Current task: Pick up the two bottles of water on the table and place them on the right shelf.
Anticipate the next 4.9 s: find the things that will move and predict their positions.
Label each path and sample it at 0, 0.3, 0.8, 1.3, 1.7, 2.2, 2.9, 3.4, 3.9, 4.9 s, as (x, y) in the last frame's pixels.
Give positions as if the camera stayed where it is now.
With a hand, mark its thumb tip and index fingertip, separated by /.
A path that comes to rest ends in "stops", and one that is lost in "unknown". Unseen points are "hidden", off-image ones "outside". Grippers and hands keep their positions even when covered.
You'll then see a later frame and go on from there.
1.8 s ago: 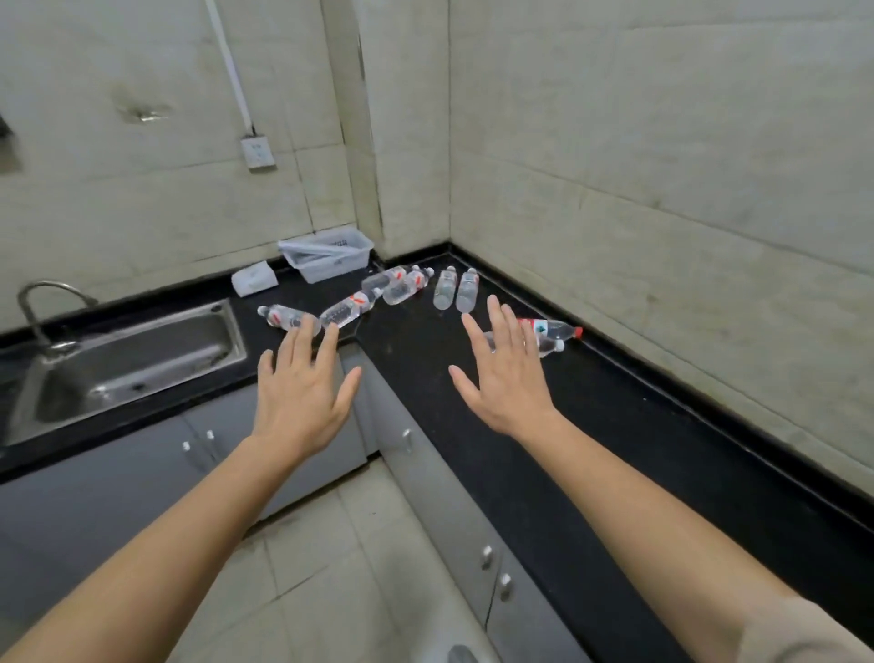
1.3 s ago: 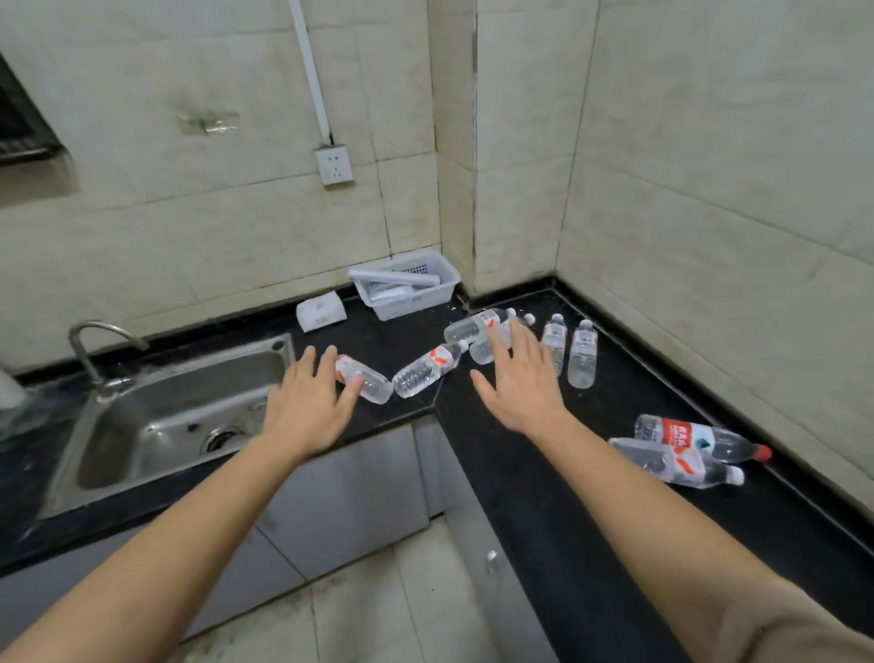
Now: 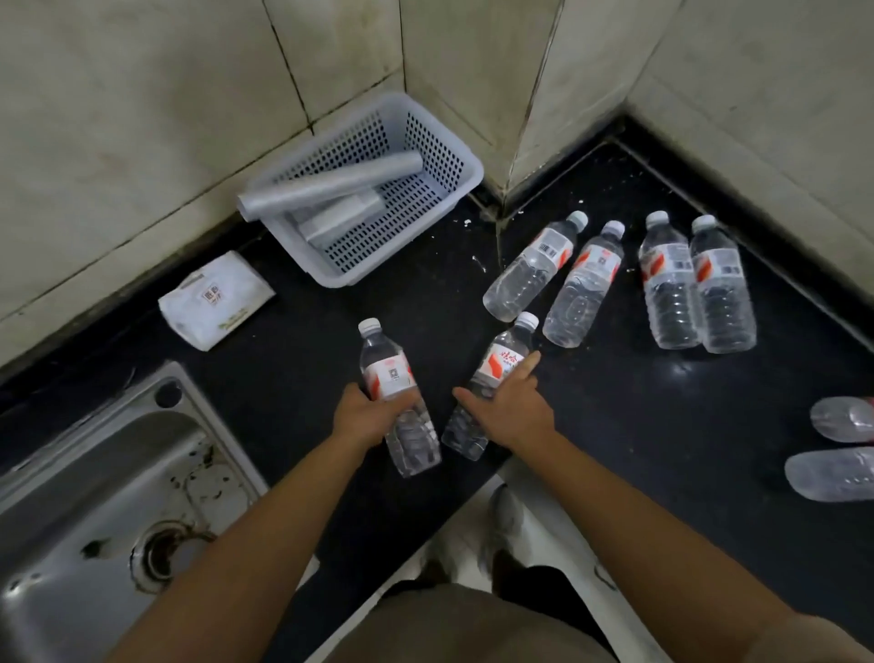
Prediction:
white-capped water bottle: (397, 399) (420, 387) (420, 388) (486, 234) outside hidden hidden hidden hidden hidden
white-capped water bottle: (489, 383) (499, 379) (503, 375) (655, 277) outside hidden hidden hidden hidden hidden
left hand: (417, 397)/(377, 393) (460, 373)/(393, 368) (448, 370)/(413, 374) (533, 241)/(482, 202) outside unknown
right hand: (456, 388)/(540, 348) (475, 402)/(523, 327) (482, 394)/(521, 340) (615, 314)/(685, 242) outside unknown

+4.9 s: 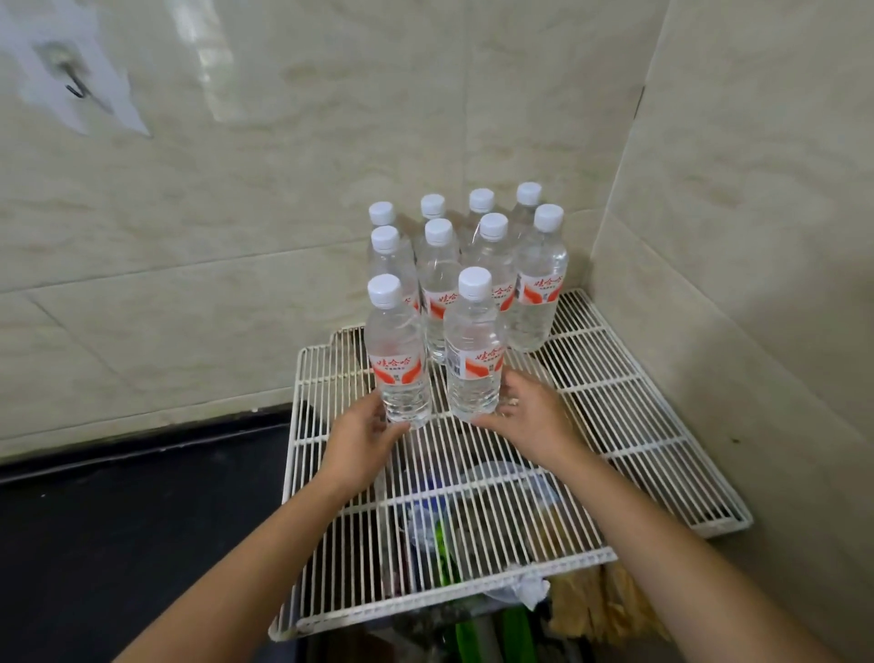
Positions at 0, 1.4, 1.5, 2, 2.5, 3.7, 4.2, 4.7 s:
white-capped water bottle: (397, 353) (402, 320) stops
white-capped water bottle: (474, 346) (454, 315) stops
left hand: (409, 423)/(406, 396) (205, 469)/(135, 425) (108, 524)/(20, 479) outside outside outside outside outside
right hand: (472, 420)/(482, 371) (325, 445)/(341, 362) (256, 487)/(272, 394) outside outside outside outside outside

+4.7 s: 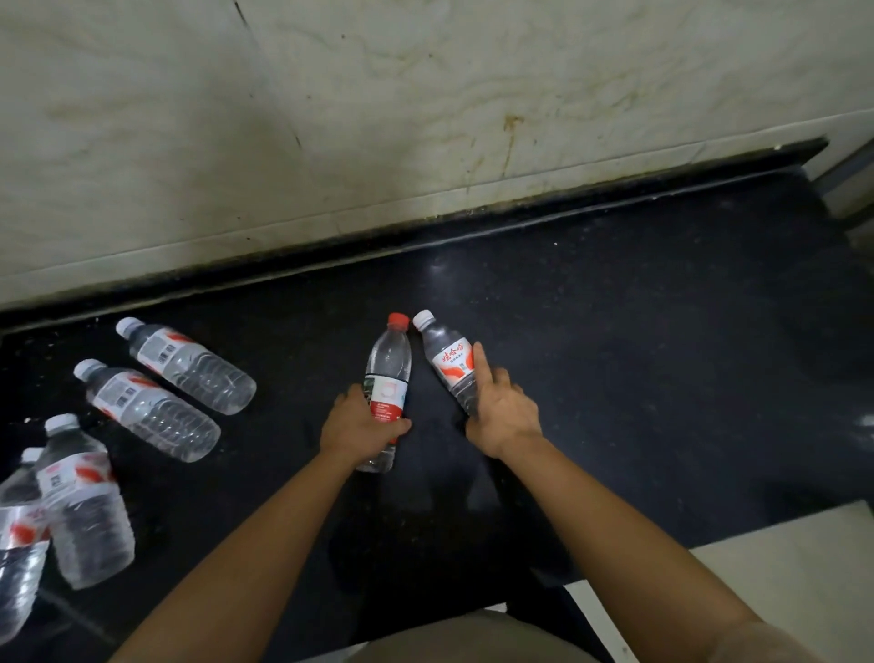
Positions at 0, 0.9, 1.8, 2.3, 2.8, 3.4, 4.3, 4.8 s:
red-capped water bottle: (385, 392) (606, 215) outside hidden outside outside outside outside
white-capped water bottle: (452, 362) (761, 247) outside outside outside outside outside outside
left hand: (411, 424)/(369, 398) (692, 221)/(592, 218) unknown
right hand: (469, 424)/(483, 341) (749, 322)/(803, 259) outside unknown

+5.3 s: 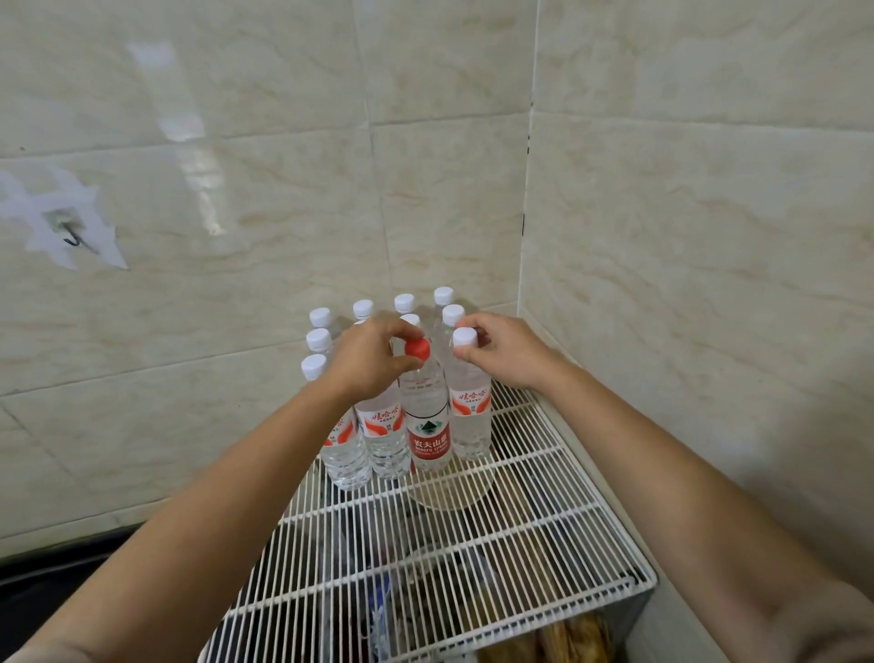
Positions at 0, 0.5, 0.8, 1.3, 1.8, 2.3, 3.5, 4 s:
left hand: (420, 363)/(420, 337) (261, 391)/(233, 345) outside unknown
right hand: (455, 351)/(455, 327) (367, 345)/(374, 303) (96, 502)/(105, 433) outside unknown

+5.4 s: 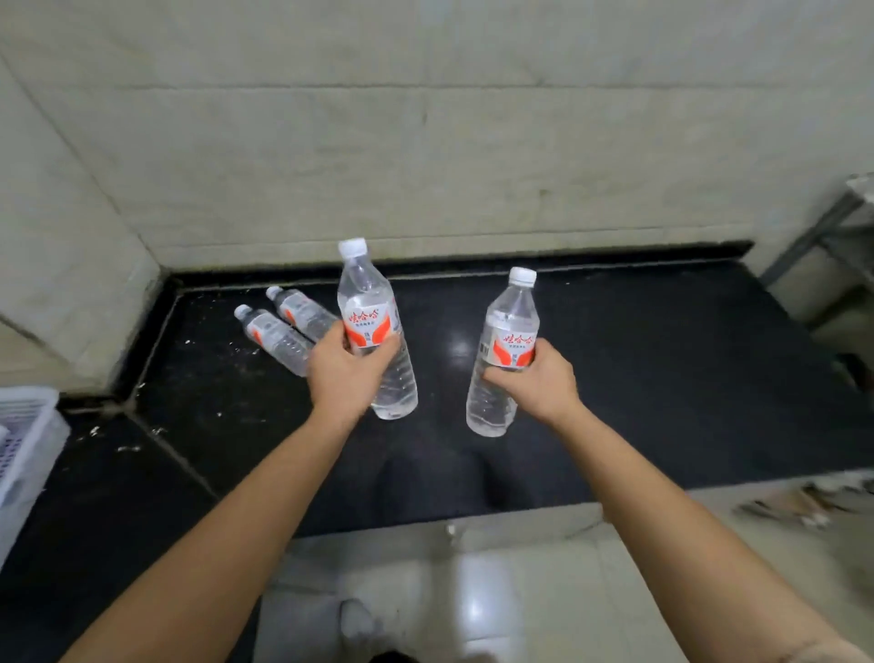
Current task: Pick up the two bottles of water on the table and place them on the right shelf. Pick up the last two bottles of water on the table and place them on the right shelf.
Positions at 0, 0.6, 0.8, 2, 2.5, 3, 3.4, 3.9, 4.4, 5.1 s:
white-capped water bottle: (374, 329) outside outside outside outside outside outside outside hidden hidden
white-capped water bottle: (503, 353) outside outside outside outside outside outside outside hidden hidden
left hand: (397, 338)/(375, 331) outside outside outside outside outside outside outside outside outside
right hand: (484, 372)/(507, 354) outside outside outside outside outside outside outside outside (824, 460)/(783, 395)

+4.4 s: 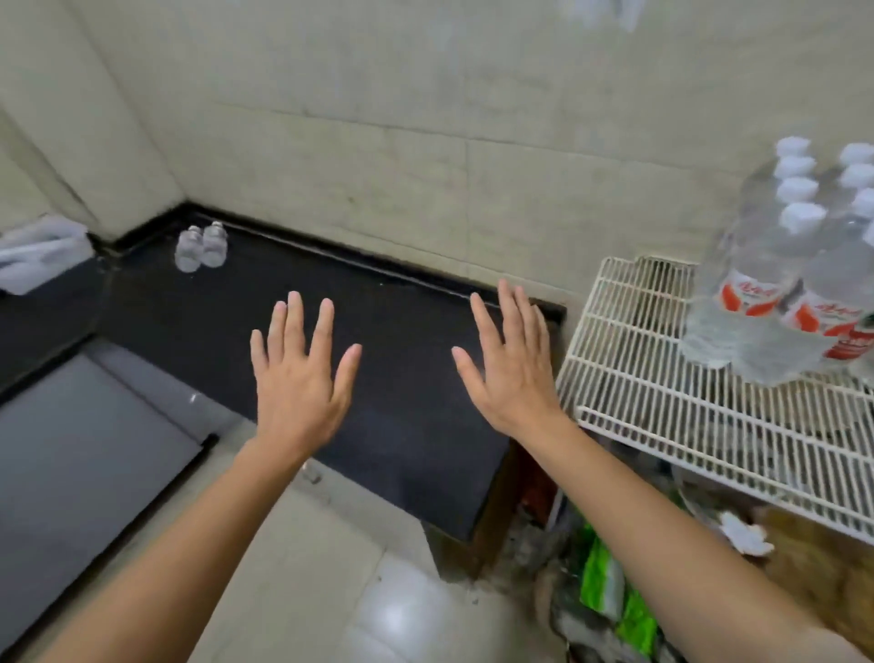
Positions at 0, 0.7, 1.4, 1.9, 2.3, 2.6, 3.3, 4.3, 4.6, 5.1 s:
white-capped water bottle: (188, 247) (188, 247) (188, 247) (188, 247) (191, 242) (181, 248) (164, 279) (180, 273) (200, 253) (191, 270)
white-capped water bottle: (214, 245) (214, 245) (214, 245) (214, 245) (214, 245) (212, 248) (196, 291) (214, 292) (233, 287) (208, 307)
left hand: (351, 347)/(322, 309) outside (62, 224)/(47, 206) (158, 242)/(154, 239) (190, 248)/(195, 261) (177, 258)/(184, 268) (163, 296)/(150, 291) (185, 271)/(187, 276) (195, 263)/(205, 251) (181, 285)/(197, 264)
right hand: (459, 348)/(479, 295) (133, 335)/(147, 293) (154, 223)/(169, 199) (185, 239)/(209, 227) (204, 237)/(230, 238) (192, 255)/(215, 255) (167, 301)/(199, 305) (196, 283)/(218, 286) (215, 280)/(238, 282) (185, 305)/(212, 296)

